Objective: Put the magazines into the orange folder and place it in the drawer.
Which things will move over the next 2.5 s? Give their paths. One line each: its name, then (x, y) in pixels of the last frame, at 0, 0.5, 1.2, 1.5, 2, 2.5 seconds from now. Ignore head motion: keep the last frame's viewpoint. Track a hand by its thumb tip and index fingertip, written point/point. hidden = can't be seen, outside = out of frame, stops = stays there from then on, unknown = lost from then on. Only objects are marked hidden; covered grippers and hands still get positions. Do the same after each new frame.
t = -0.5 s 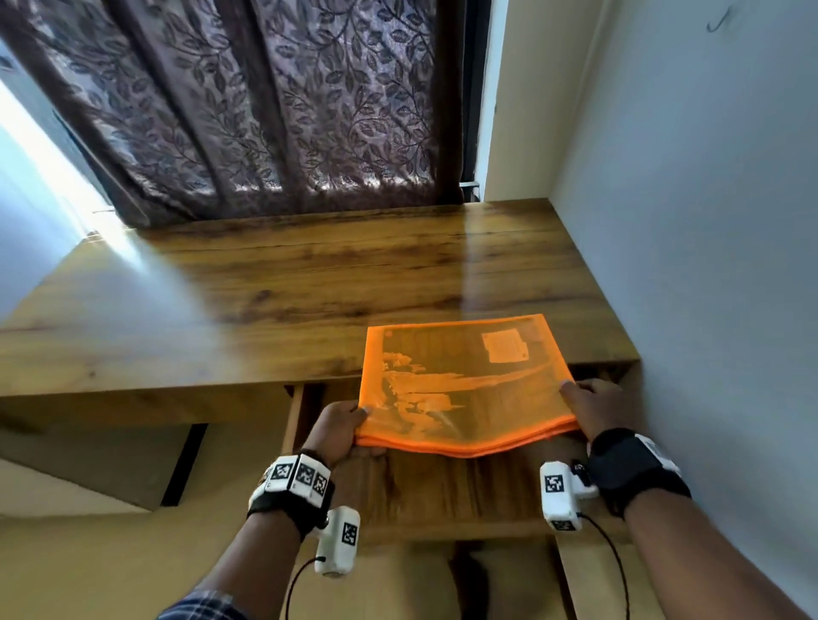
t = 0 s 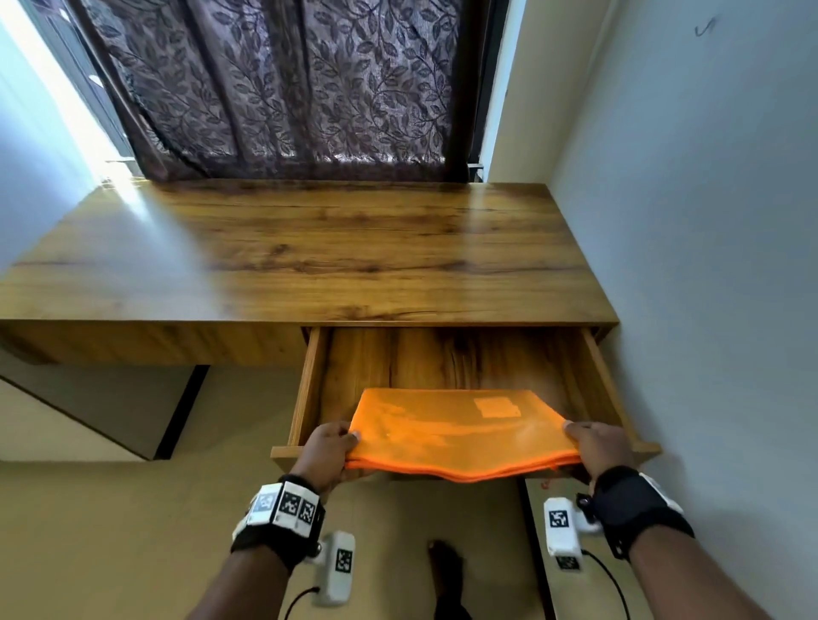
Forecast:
orange translucent folder with magazines: (460, 432) (455, 385) (456, 377) (450, 358) (450, 358) hidden
wooden desk drawer: (458, 381) (458, 381) (458, 381) (464, 391) (463, 354) (468, 316)
left hand: (357, 434)/(362, 432) (371, 399)/(376, 402) (393, 428)/(387, 431) (414, 444)/(429, 437) (409, 398)/(432, 367) (397, 340)/(424, 298)
right hand: (560, 428)/(560, 436) (544, 407)/(537, 393) (514, 421)/(517, 422) (503, 454)/(489, 438) (497, 403)/(483, 379) (503, 349)/(483, 309)

